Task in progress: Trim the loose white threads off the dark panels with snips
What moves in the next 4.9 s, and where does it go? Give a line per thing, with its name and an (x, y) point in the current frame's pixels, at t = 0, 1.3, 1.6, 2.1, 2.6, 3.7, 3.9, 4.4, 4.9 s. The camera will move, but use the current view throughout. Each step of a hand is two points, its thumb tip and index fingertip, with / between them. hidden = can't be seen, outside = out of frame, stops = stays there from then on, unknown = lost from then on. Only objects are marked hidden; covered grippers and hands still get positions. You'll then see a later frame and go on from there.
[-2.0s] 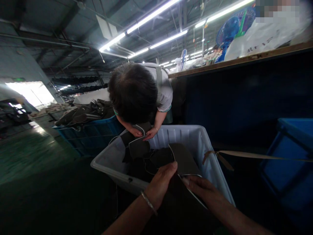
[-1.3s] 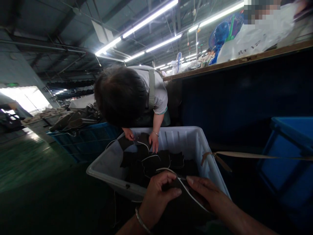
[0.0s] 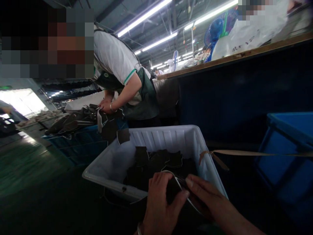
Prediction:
pink thread snips: (183, 181) (182, 179) (182, 182) (184, 186) (184, 183) (203, 152) (205, 148) (182, 182) (181, 178)
dark white-edged panel: (185, 212) (176, 221) (179, 223) (195, 198) (196, 197) (195, 167) (191, 164) (176, 169) (171, 170)
dark white-edged panel: hidden hidden hidden hidden hidden (187, 227) (186, 223) (177, 216) (182, 216)
left hand: (183, 191)/(177, 179) (172, 181)/(181, 183) (177, 186)/(177, 170) (183, 192)/(183, 176) (185, 188)/(183, 171) (186, 206)/(187, 186) (185, 200)/(186, 189) (182, 196)/(182, 183) (189, 198)/(185, 183)
right hand: (188, 179)/(183, 181) (183, 180)/(180, 191) (185, 182)/(184, 194) (187, 188)/(184, 193) (186, 181)/(185, 185) unknown

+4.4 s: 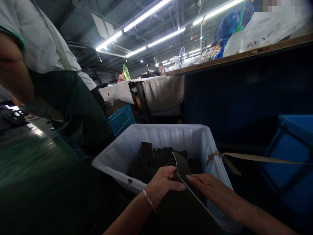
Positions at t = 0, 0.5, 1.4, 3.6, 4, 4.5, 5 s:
pink thread snips: (187, 177) (187, 173) (187, 168) hidden (188, 176) (184, 167) (179, 180)
dark white-edged panel: (183, 209) (187, 209) (187, 205) (164, 159) (176, 173) (168, 174) (166, 176)
dark white-edged panel: hidden hidden hidden (140, 202) (173, 217) (177, 213) (181, 212)
left hand: (189, 190)/(188, 178) (195, 193)/(190, 179) (192, 188)/(192, 172) (159, 169)/(158, 173) (182, 184)/(183, 188) (174, 192)/(177, 182) (177, 195)/(180, 188)
right hand: (185, 178)/(185, 194) (187, 173)/(189, 188) (186, 167)/(190, 180) unknown

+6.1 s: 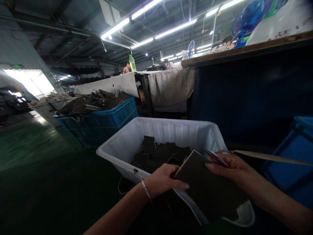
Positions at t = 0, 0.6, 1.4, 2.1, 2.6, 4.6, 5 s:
pink thread snips: (218, 159) (207, 154) (191, 174) (205, 164) (214, 147) hidden (202, 164)
dark white-edged panel: (210, 186) (210, 177) (220, 168) hidden hidden hidden hidden
dark white-edged panel: hidden (187, 214) (193, 216) (203, 196) (203, 179) hidden hidden
dark white-edged panel: hidden hidden hidden hidden (184, 211) (224, 173) (197, 162)
left hand: (191, 186)/(191, 179) (194, 196)/(195, 178) (199, 198)/(195, 173) (192, 184)/(189, 170) (188, 186)/(188, 182) (193, 188)/(196, 181) (196, 186)/(197, 175)
right hand: (204, 167)/(203, 170) (211, 158)/(207, 165) (194, 177)/(190, 189) (197, 172)/(199, 174) (213, 152)/(212, 158) unknown

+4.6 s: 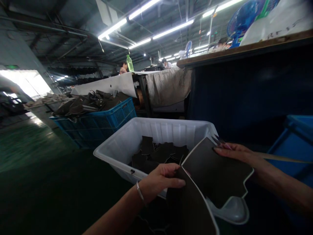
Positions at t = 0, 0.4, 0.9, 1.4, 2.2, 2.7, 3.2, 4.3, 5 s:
pink thread snips: hidden (196, 163) (191, 173) (189, 174) (197, 167) (220, 146) (203, 160) (185, 176) hidden
dark white-edged panel: (216, 171) (192, 161) (182, 166) (181, 165) hidden hidden hidden hidden hidden
dark white-edged panel: (190, 208) (189, 205) (189, 206) (196, 208) (201, 199) (215, 176) (195, 180) (185, 162) (189, 181)
dark white-edged panel: hidden hidden hidden hidden hidden (159, 208) (160, 201) (160, 206) hidden
left hand: (187, 186)/(190, 180) (190, 185)/(191, 174) (192, 192)/(192, 177) (197, 197)/(193, 177) (189, 178)/(187, 164) (182, 179)/(186, 185) (182, 172)/(187, 181) (181, 179)/(183, 190) (177, 227)/outside

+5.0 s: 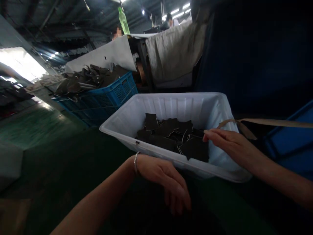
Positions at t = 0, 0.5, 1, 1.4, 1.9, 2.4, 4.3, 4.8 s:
pink thread snips: hidden hidden (211, 147) (223, 141) (224, 123) (237, 119) hidden (203, 125)
dark white-edged panel: hidden hidden (192, 191) (201, 172) (211, 156) (216, 164) (205, 146) hidden
dark white-edged panel: hidden hidden hidden hidden (172, 180) (184, 176) (188, 172) (190, 157)
left hand: (183, 186)/(188, 199) (177, 213)/(178, 180) (182, 187)/(193, 184) (190, 155)/(182, 156) (183, 162)/(187, 136) (194, 161)/(191, 140) (199, 160)/(186, 129) (197, 140)/(187, 119)
right hand: (205, 133)/(203, 142) (196, 145)/(197, 155) (199, 158)/(192, 149) (205, 155)/(202, 150) (210, 128)/(212, 134) (230, 123)/(220, 134) unknown

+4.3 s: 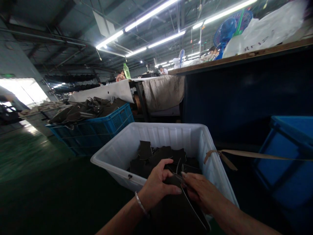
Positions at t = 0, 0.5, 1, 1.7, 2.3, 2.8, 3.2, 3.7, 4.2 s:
pink thread snips: hidden (184, 160) (208, 149) (179, 181) (179, 177) (174, 171) (191, 152) hidden hidden
dark white-edged panel: (176, 209) (176, 192) (197, 183) (178, 167) (177, 163) (176, 160) hidden hidden hidden
dark white-edged panel: hidden hidden hidden (175, 215) (179, 211) (176, 205) (168, 169) (165, 177) (165, 177)
left hand: (183, 194)/(173, 163) (179, 175)/(172, 154) (174, 201)/(180, 187) (178, 193)/(183, 176) (184, 195)/(183, 175) (183, 188)/(182, 169) (161, 151)/(157, 142) outside unknown

